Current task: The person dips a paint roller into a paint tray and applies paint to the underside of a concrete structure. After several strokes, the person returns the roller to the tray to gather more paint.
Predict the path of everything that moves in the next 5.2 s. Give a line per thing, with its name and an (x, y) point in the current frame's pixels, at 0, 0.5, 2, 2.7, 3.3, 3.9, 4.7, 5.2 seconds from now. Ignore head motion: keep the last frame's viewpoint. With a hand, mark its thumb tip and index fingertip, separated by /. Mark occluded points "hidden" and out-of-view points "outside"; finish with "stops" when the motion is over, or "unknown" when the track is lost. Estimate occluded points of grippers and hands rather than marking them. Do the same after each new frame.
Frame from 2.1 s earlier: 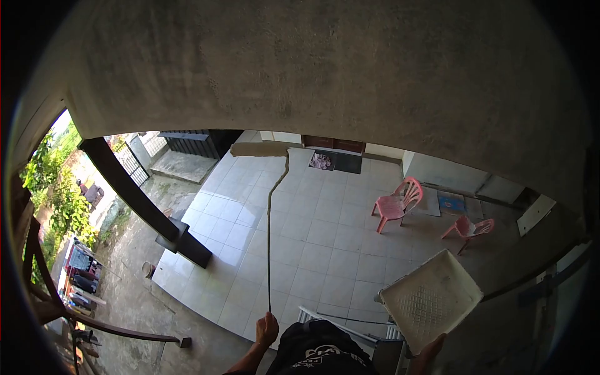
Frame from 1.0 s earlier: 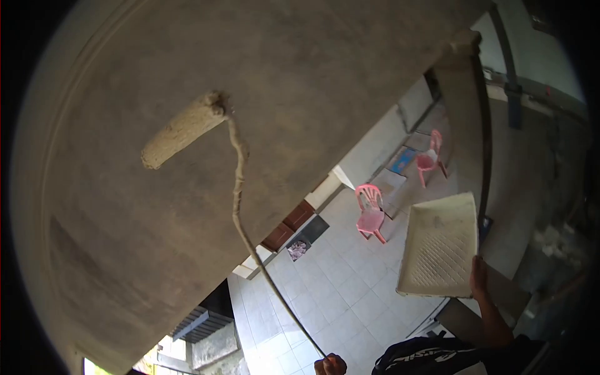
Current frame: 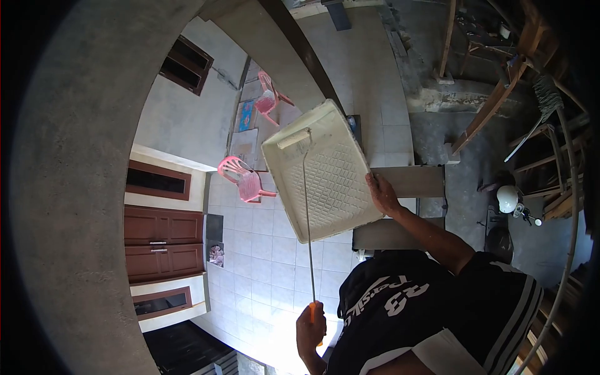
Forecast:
long paint roller with orange handle: (308, 230) (325, 225) (304, 239) (265, 245) (251, 231) (244, 244) (233, 229) (233, 210)
left hand: (320, 303)/(323, 316) (332, 284)/(334, 294) (310, 292)/(316, 301) (258, 334)/(246, 318) (226, 280)/(247, 283) (187, 322)/(217, 329) (168, 296)/(192, 308) (178, 267)/(202, 278)

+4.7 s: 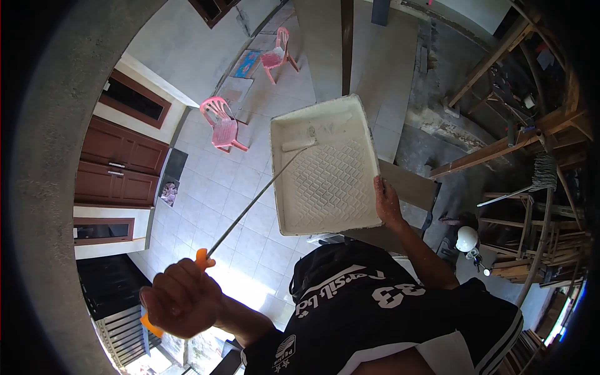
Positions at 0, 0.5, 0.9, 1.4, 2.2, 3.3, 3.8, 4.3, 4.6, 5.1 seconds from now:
long paint roller with orange handle: (246, 211) (249, 184) (241, 204) (244, 194) (243, 209) (256, 218) (263, 233) (272, 220) (267, 219) (249, 227)
left hand: (146, 292)/(175, 305) (158, 246)/(186, 262) (144, 271)/(170, 284) (160, 259)/(180, 270) (158, 275)/(183, 290) (177, 287)/(204, 298) (185, 318)/(208, 324) (206, 300)/(229, 308) (201, 295)/(220, 300) (168, 300)/(194, 312)

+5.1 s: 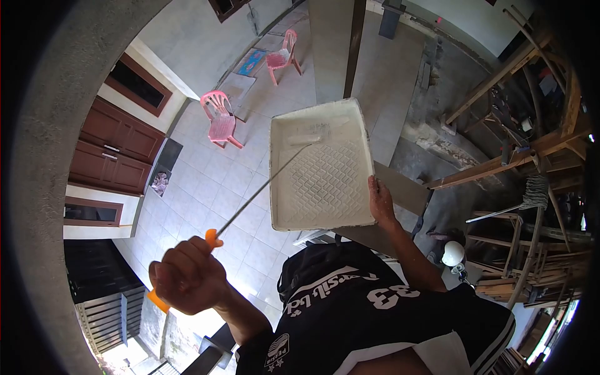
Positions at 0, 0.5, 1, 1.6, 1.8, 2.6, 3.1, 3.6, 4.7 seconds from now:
long paint roller with orange handle: (251, 199) (245, 193) (214, 163) (223, 150) (215, 161) (233, 167) (270, 170) (278, 184) (263, 164)
cream plastic paint tray: (322, 167) (321, 168) (319, 172) (315, 178) (315, 178) (316, 178) (317, 177) (316, 177) (322, 166)
left hand: (158, 266)/(183, 285) (156, 256)/(178, 272) (97, 170)/(114, 200) (91, 146)/(111, 175) (89, 169)/(107, 200) (99, 193)/(120, 226) (180, 236)/(207, 250) (165, 255)/(205, 282) (127, 260)/(168, 276)

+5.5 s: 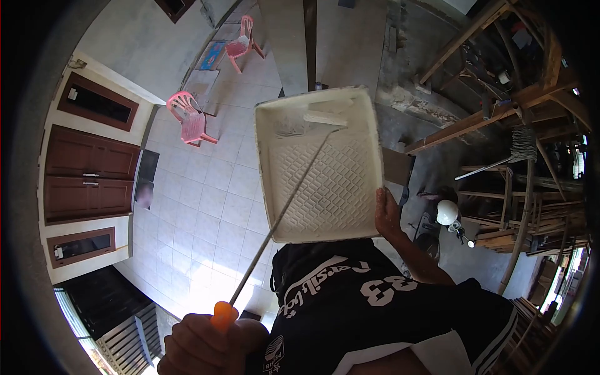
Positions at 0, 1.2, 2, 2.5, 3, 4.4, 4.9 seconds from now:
long paint roller with orange handle: (274, 228) (286, 218) (285, 219) (283, 218) (280, 220) (268, 221) (285, 215)
right hand: (381, 191)/(377, 190) (500, 334)/(517, 318) unknown

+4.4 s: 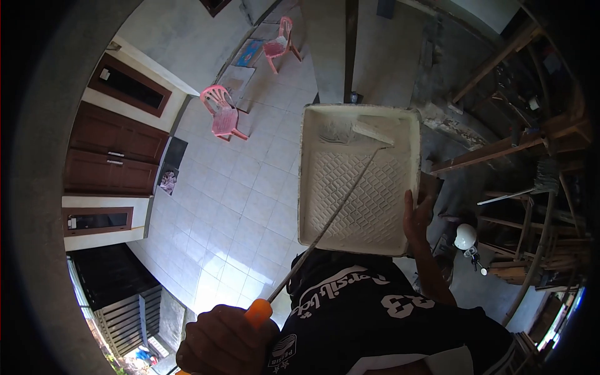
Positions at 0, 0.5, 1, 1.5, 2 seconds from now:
long paint roller with orange handle: (319, 237) (330, 231) (280, 227) (315, 228) (318, 216)
left hand: outside outside (169, 301)/(166, 300) (257, 318)/(243, 312) (277, 291)/(272, 295)
right hand: (413, 190)/(422, 184) (415, 193)/(407, 199) stops

